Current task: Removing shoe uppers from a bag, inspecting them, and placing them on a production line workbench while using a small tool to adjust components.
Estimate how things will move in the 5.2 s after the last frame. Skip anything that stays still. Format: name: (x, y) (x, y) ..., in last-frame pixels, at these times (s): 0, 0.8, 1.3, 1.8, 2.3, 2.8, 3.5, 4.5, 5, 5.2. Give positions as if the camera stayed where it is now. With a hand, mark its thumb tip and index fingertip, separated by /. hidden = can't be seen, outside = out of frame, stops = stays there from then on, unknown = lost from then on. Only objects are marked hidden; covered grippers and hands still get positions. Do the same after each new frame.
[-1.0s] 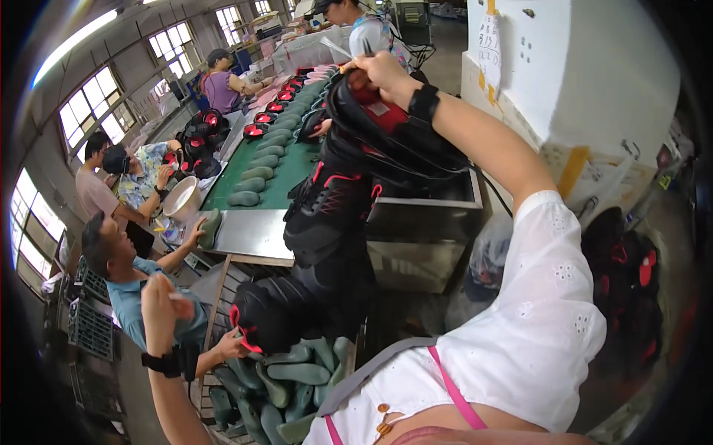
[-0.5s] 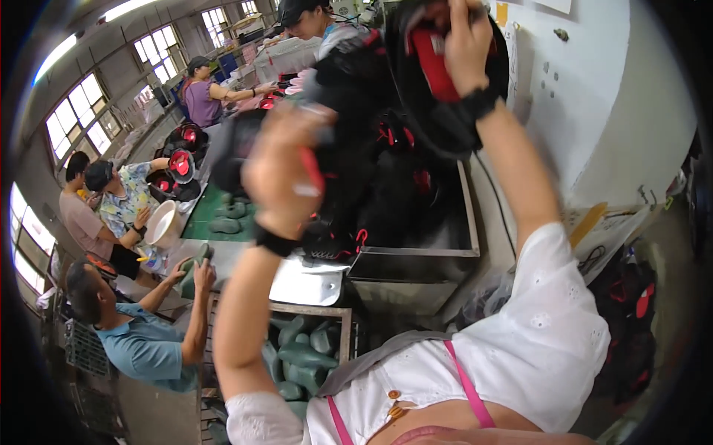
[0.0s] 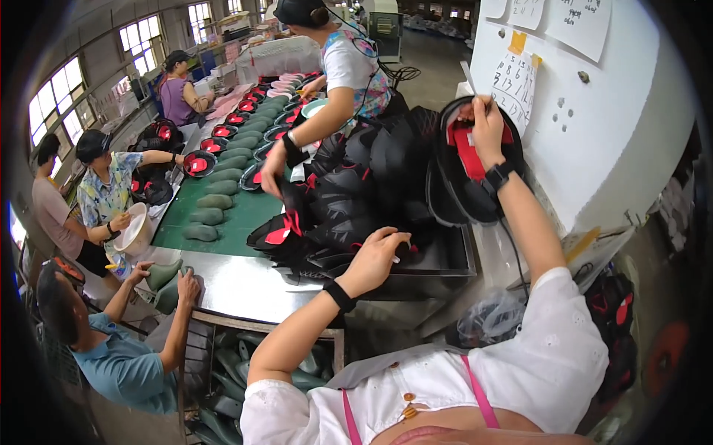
bundle of black and red shoe uppers: (390, 189) (387, 136) (375, 185) (374, 204) (380, 193) (375, 209) (364, 204) (367, 212) (368, 225) (371, 227)
long white binding strap: (467, 77) (442, 4) (421, 120) hidden hidden hidden hidden (450, 194) (441, 197) (441, 190)
small black thread snips: hidden (452, 32) (423, 131) hidden hidden hidden hidden (441, 200) stops
left hand: (386, 252)/(403, 238) (288, 51)/(295, 36) (421, 200)/(426, 201) (408, 191)/(416, 194) (457, 157)/(463, 164) (449, 179)/(454, 185) (455, 192)/(457, 184) (364, 171)/(356, 128) (342, 180)/(324, 155) (336, 183)/(312, 163)
right hand: (475, 98)/(468, 103) (440, 25)/(432, 27) (416, 128)/(413, 132) (437, 163)/(432, 157) (437, 206)/(435, 198) (461, 246)/(456, 238) (428, 200)/(422, 200) (433, 191)/(429, 192) (432, 199)/(430, 198) (429, 196)/(426, 198)

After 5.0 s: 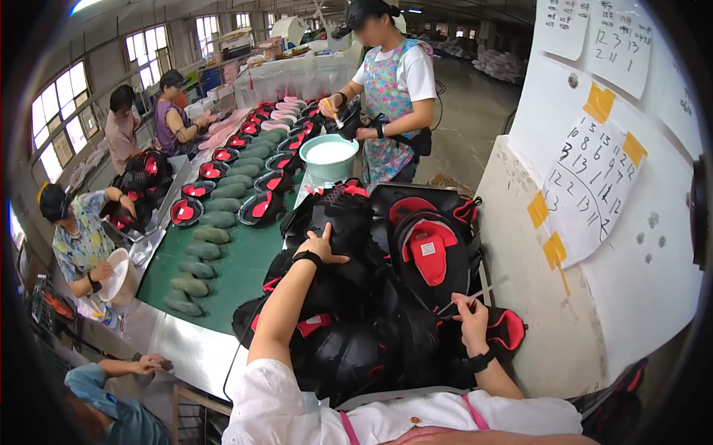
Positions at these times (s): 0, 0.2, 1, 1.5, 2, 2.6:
bundle of black and red shoe uppers: (379, 317) (382, 314) (353, 325) (348, 326) (363, 322) (386, 335)
long white binding strap: (472, 297) (474, 290) (431, 304) (414, 271) (586, 363) (596, 404)
small black thread snips: (472, 305) (469, 302) (427, 341) (415, 318) (627, 401) hidden
left hand: (349, 262)/(326, 224) (341, 261)/(313, 230) (305, 273)/(301, 256) (373, 390)/(381, 353) (360, 369)/(367, 339) (363, 384)/(388, 366)
right hand: (461, 300)/(458, 296) (458, 298)/(454, 298) (412, 345)/(409, 354) (399, 319)/(390, 323) unknown

